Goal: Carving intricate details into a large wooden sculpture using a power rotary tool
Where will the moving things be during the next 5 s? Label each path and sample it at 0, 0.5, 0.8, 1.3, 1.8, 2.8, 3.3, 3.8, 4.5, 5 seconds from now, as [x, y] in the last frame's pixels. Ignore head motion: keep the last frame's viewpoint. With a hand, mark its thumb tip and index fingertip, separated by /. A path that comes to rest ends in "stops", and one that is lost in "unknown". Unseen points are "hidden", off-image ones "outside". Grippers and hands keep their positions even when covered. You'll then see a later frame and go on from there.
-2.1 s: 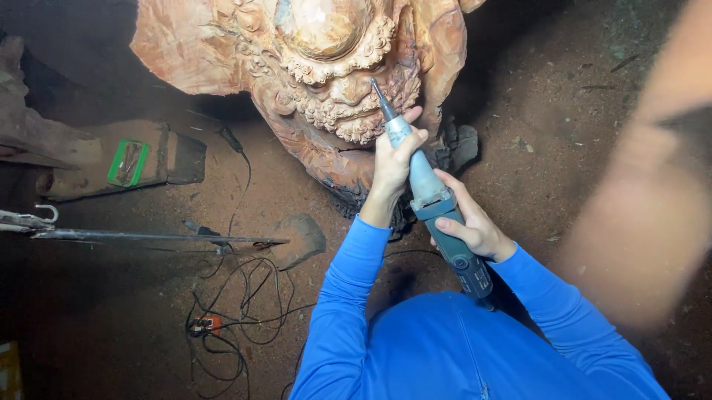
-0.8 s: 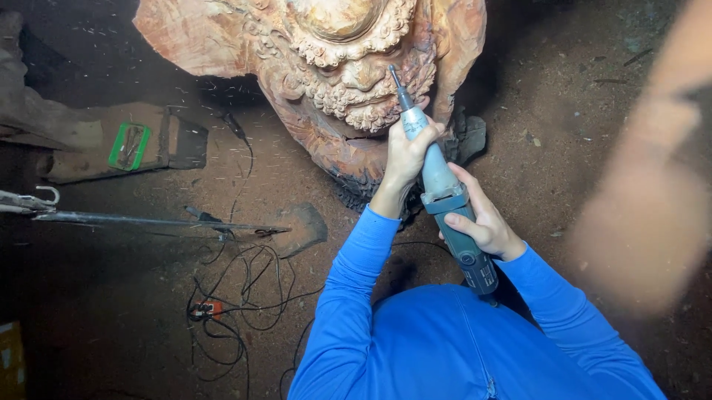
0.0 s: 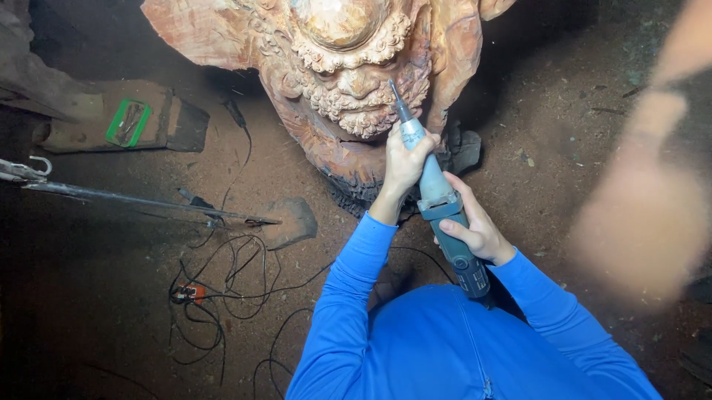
teal and grey rotary grinder: [439, 204] [443, 199] [446, 197] [446, 200] [449, 199] [470, 190] [498, 153] stops
left hand: [437, 139]/[433, 140] [439, 133]/[432, 135] [440, 132]/[432, 134] [438, 135]/[430, 135] [439, 134]/[430, 136] [463, 124]/[465, 122] [458, 99]/[459, 102] [461, 98]/[462, 102] [465, 100]/[465, 104] [467, 101]/[466, 105]
right hand: [439, 224]/[441, 174] [444, 218]/[444, 168] [449, 216]/[446, 167] [449, 218]/[446, 170] [452, 216]/[448, 168] [473, 212]/[470, 156] [503, 178]/[490, 120] stops

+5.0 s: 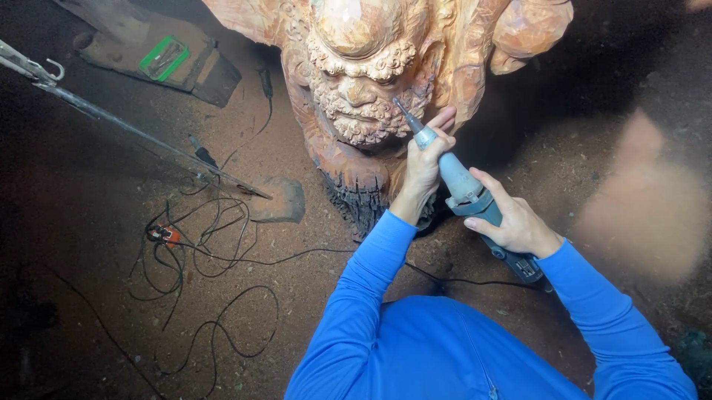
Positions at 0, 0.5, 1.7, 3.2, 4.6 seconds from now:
teal and grey rotary grinder: [469, 199] [459, 225] [488, 192] [467, 242] [355, 230]
left hand: [454, 138]/[454, 142] [448, 171]/[450, 174] [462, 133]/[475, 120] [459, 187]/[457, 191] [390, 192]/[397, 168]
right hand: [465, 223]/[472, 167] [490, 292]/[496, 230] [532, 268]/[537, 212] [486, 306]/[487, 254] [321, 266]/[346, 254]

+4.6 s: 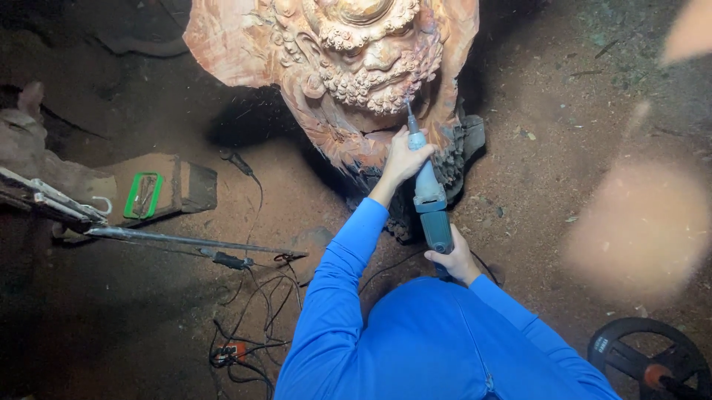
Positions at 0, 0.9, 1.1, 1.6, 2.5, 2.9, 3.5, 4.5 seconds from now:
left hand: [440, 146]/[429, 127] [437, 147]/[427, 126] [436, 149]/[426, 128] [436, 150]/[427, 144] [434, 153]/[425, 149] [432, 155]/[423, 140] [431, 155]/[423, 137] [429, 158]/[422, 142]

